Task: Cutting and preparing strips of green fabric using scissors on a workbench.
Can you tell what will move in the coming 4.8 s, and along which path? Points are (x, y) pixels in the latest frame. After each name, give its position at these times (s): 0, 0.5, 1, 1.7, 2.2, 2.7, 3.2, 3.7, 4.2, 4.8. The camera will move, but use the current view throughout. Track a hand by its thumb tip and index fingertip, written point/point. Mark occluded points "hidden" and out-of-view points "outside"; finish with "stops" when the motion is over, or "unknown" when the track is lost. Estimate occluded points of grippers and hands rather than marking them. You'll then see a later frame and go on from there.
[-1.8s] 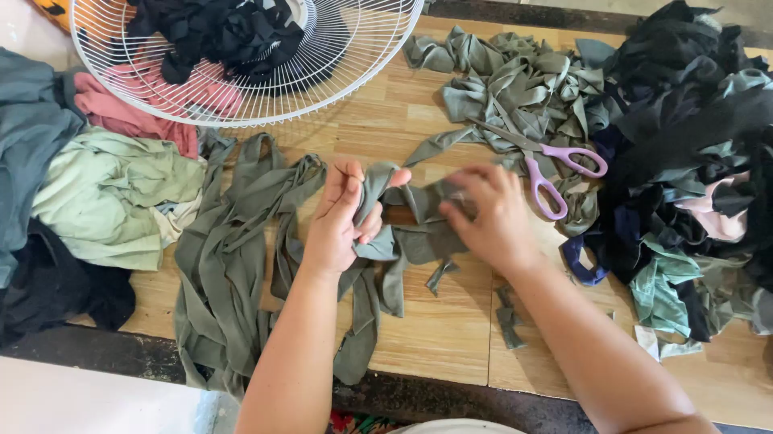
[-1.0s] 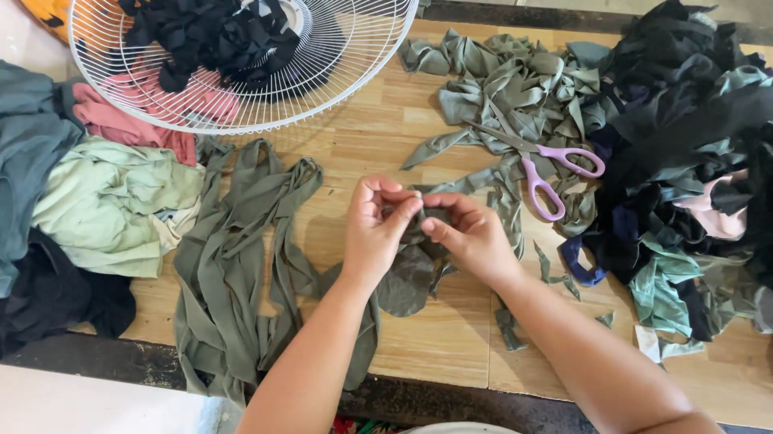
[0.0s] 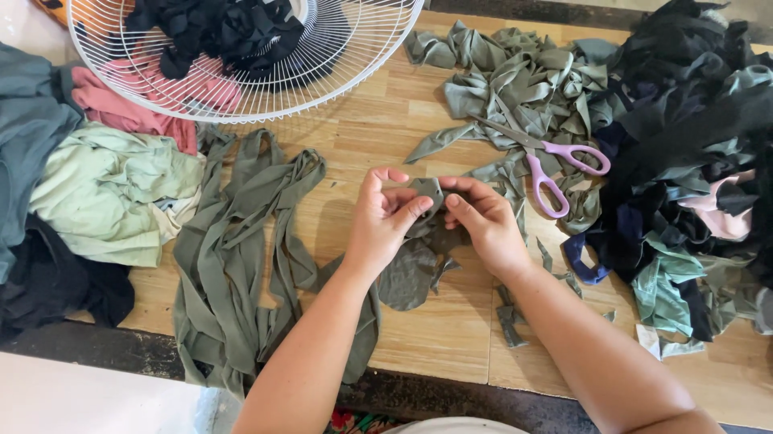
long green fabric strip: (430, 197) (443, 198) (435, 197) (442, 200) (446, 198) (432, 205) (432, 204) (439, 216) (440, 200) (442, 203)
left hand: (427, 199)/(407, 182) (438, 218)/(434, 208) (420, 212)/(413, 195) (442, 238)/(449, 181) (442, 234)/(447, 178) (430, 207)/(424, 180) (429, 202)/(412, 188) (427, 198)/(411, 187) (432, 199)/(430, 195) (443, 214)/(429, 190)
right hand: (450, 199)/(443, 186) (454, 191)/(441, 181) (453, 196)/(457, 189) (458, 189)/(458, 181) (462, 182)/(459, 179) (448, 194)/(444, 189) (443, 203)/(434, 197) (455, 202)/(443, 196) (449, 198)/(440, 202) (438, 220)/(437, 213)

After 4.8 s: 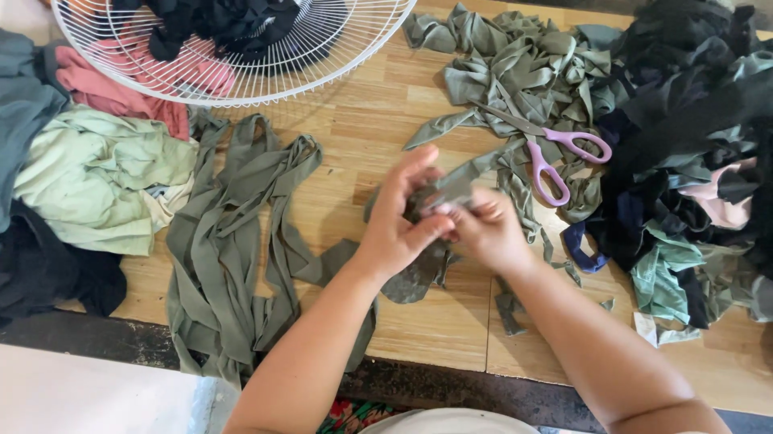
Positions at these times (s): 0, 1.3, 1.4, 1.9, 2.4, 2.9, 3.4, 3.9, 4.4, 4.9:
long green fabric strip: (447, 190) (440, 185) (443, 176) (442, 183) (439, 178) (472, 161) (447, 186) (464, 172) (457, 205) (480, 181)
left hand: (448, 201)/(434, 176) (427, 191)/(424, 181) (417, 184)/(410, 174) (417, 188)/(418, 174) (407, 166)/(402, 145) (412, 177)/(409, 175) (432, 193)/(432, 179) (404, 162)/(404, 166) (436, 213)/(437, 206) (458, 221)/(455, 226)
right hand: (442, 208)/(441, 200) (444, 191)/(442, 197) (496, 163)/(488, 171) (479, 167)/(495, 129) (507, 154)/(492, 166) (550, 133)/(532, 145) (445, 188)/(448, 169) (521, 164)/(530, 201) (460, 194)/(458, 220) (533, 135)/(520, 157)

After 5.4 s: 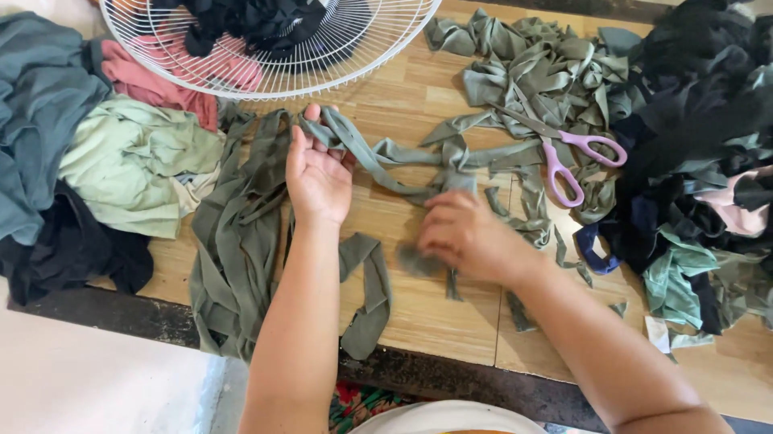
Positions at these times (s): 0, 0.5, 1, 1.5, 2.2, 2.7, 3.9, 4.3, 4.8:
purple-handled scissors: (552, 135) (552, 135) (552, 135) (552, 135) (538, 160) (465, 195) (425, 166) (435, 161) (506, 125)
long green fabric strip: (362, 151) (421, 184) (410, 137) (331, 132) (297, 156) stops
ragged green fabric offcut: (425, 251) (607, 187) (607, 187) (607, 187) (532, 220) (499, 256) (551, 191) (588, 181) (588, 181)
left hand: (292, 131)/(313, 110) (358, 157)/(417, 142) (267, 126)/(259, 112) (328, 125)/(317, 127) (469, 181)/(473, 169) (452, 173)/(436, 120) (421, 153)/(436, 130) (434, 156)/(434, 139) (430, 159)/(422, 108)
right hand: (427, 267)/(423, 252) (425, 260)/(442, 166) (548, 151)/(567, 131) (414, 281)/(396, 256) (533, 174)/(558, 166) (487, 207)/(475, 197) (541, 171)/(540, 159) (461, 201)/(475, 182) (485, 177)/(492, 167)

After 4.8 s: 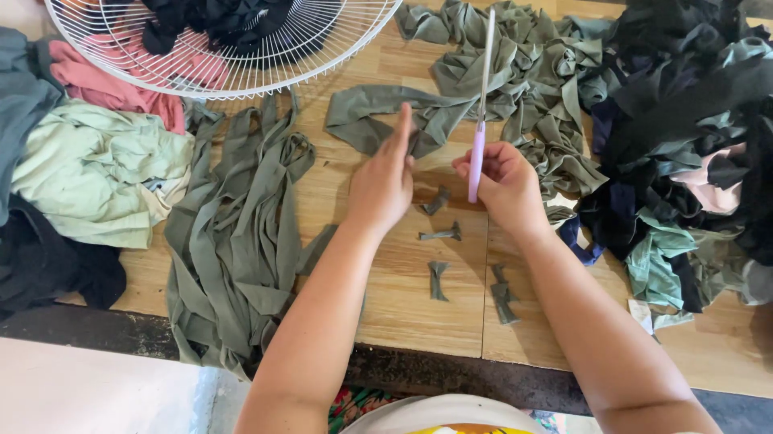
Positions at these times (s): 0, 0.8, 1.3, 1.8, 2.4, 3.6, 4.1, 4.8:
purple-handled scissors: (481, 118) (480, 130) (507, 128) (439, 170) (516, 125) (586, 122) (524, 135) (508, 129)
wide green fabric strip: (399, 111) (423, 197) (415, 159) (395, 166) (438, 187) (421, 176) (417, 167) (437, 169)
left hand: (407, 155)/(396, 103) (414, 176)/(423, 158) (369, 154)/(361, 152) (363, 152)/(350, 140) (433, 178)/(422, 159) (324, 179)/(350, 182) (361, 133)/(358, 129) (434, 168)/(428, 168)
right hand: (463, 171)/(470, 160) (439, 186)/(453, 160) (454, 178)/(470, 160) (427, 231)/(422, 201) (457, 179)/(472, 153) (507, 145)/(524, 140) (460, 174)/(477, 157) (456, 184)/(473, 155)

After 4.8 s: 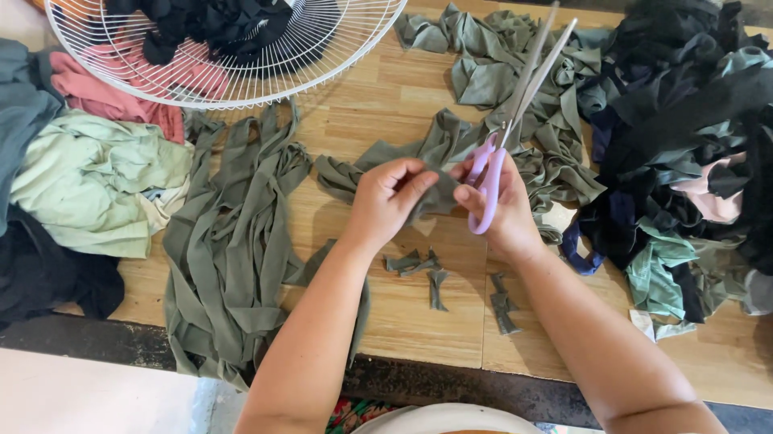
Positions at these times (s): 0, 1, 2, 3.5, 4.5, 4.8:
purple-handled scissors: (504, 135) (503, 132) (486, 139) (561, 115) (550, 118) (537, 119)
wide green fabric strip: (435, 175) (428, 214) (424, 207) (466, 214) (459, 200) (466, 214)
left hand: (432, 174)/(427, 174) (443, 190)/(438, 180) (425, 171)/(416, 165) (446, 237)/(439, 223) (436, 218)/(426, 203) (441, 216)/(447, 206)
right hand: (454, 189)/(471, 161) (455, 182)/(471, 167) (443, 200)/(458, 175) (515, 186)/(511, 169) (503, 183)/(503, 161) (495, 192)/(494, 170)

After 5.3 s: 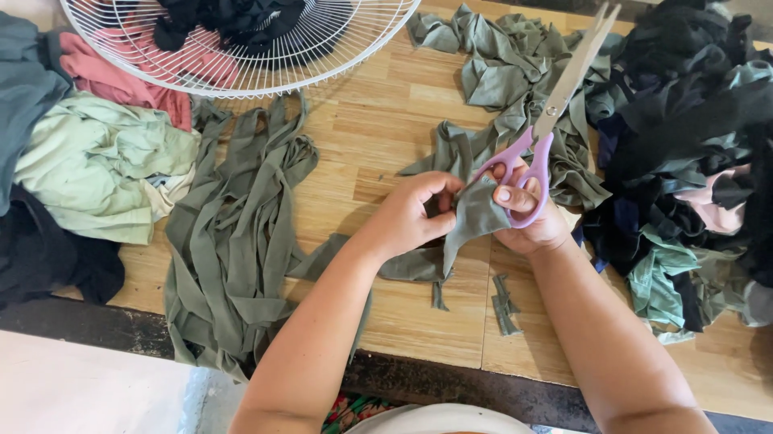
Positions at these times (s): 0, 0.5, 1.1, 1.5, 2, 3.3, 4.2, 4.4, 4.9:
purple-handled scissors: (545, 123) (559, 118) (571, 114) (571, 111) (521, 126) (430, 177) (412, 195) stops
wide green fabric strip: (473, 213) (469, 206) (478, 198) (456, 188) (445, 191) (362, 161) (363, 157) (363, 152) (369, 155)
left hand: (455, 221)/(464, 193) (448, 213)/(435, 196) (466, 229)/(452, 217) (434, 202)/(421, 196) (460, 196)/(446, 156) (359, 133)/(365, 128) (354, 125)/(363, 122) (344, 125)/(354, 116) (383, 135)/(372, 108)
right hand: (502, 197)/(494, 172) (501, 182)/(500, 163) (508, 172)/(518, 153) (506, 165)/(516, 150) (465, 187)/(476, 166) (441, 213)/(432, 217) (423, 234)/(421, 237) (420, 231)/(420, 235) (420, 227)/(421, 233)

